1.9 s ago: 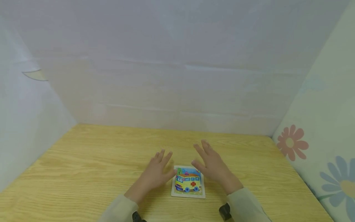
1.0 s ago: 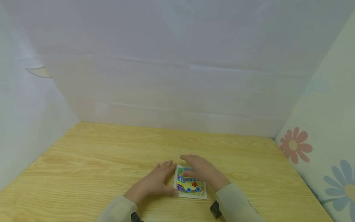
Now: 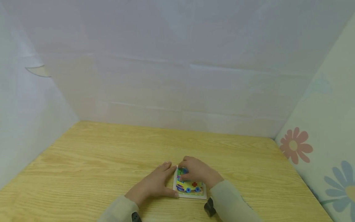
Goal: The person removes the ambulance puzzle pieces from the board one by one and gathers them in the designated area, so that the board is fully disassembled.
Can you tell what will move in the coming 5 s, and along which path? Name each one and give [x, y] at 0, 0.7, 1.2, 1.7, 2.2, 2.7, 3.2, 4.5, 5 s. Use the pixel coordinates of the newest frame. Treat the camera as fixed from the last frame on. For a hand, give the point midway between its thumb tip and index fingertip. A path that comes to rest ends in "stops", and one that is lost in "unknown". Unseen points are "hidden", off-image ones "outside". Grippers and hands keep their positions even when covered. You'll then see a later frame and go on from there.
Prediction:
green tree puzzle piece: [181, 171] [181, 171] [181, 172] [181, 171] [183, 170] [184, 169] [186, 170] [209, 169] [209, 171]
right hand: [174, 174] [173, 175] [173, 175] [174, 174] [174, 172] [175, 168] [181, 165] [203, 164] [203, 166]

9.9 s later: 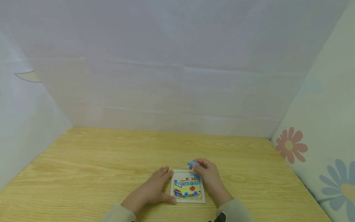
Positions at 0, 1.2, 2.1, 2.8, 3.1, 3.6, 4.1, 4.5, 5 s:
blue sky puzzle piece with red siren: [194, 165] [214, 167] [218, 172] stops
right hand: [188, 164] [212, 163] [214, 169] [215, 170] [215, 171] [218, 166] [207, 164] [192, 172] [186, 177]

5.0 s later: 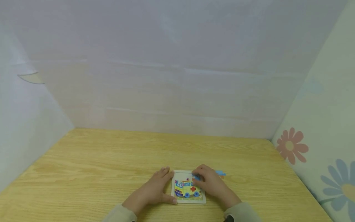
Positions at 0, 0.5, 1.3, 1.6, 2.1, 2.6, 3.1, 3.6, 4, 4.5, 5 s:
blue and orange corner puzzle piece: [197, 177] [197, 177] [196, 176] [197, 176] [198, 175] [198, 174] [202, 172] [210, 170] [221, 169] [228, 169] [231, 173]
right hand: [187, 177] [187, 179] [187, 179] [187, 179] [189, 177] [189, 174] [193, 171] [204, 168] [213, 167] [222, 166] [226, 169]

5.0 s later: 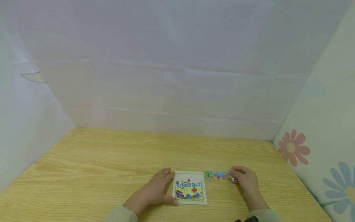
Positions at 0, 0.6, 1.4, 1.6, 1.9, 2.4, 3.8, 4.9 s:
right hand: [227, 170] [225, 172] [227, 169] [222, 167] [212, 166] [194, 171] [172, 186] [174, 187]

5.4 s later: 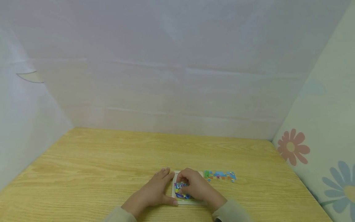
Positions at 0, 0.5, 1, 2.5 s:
ambulance windshield puzzle piece: [180, 186] [180, 186] [181, 186] [208, 183]
right hand: [173, 188] [174, 187] [176, 184] [203, 180]

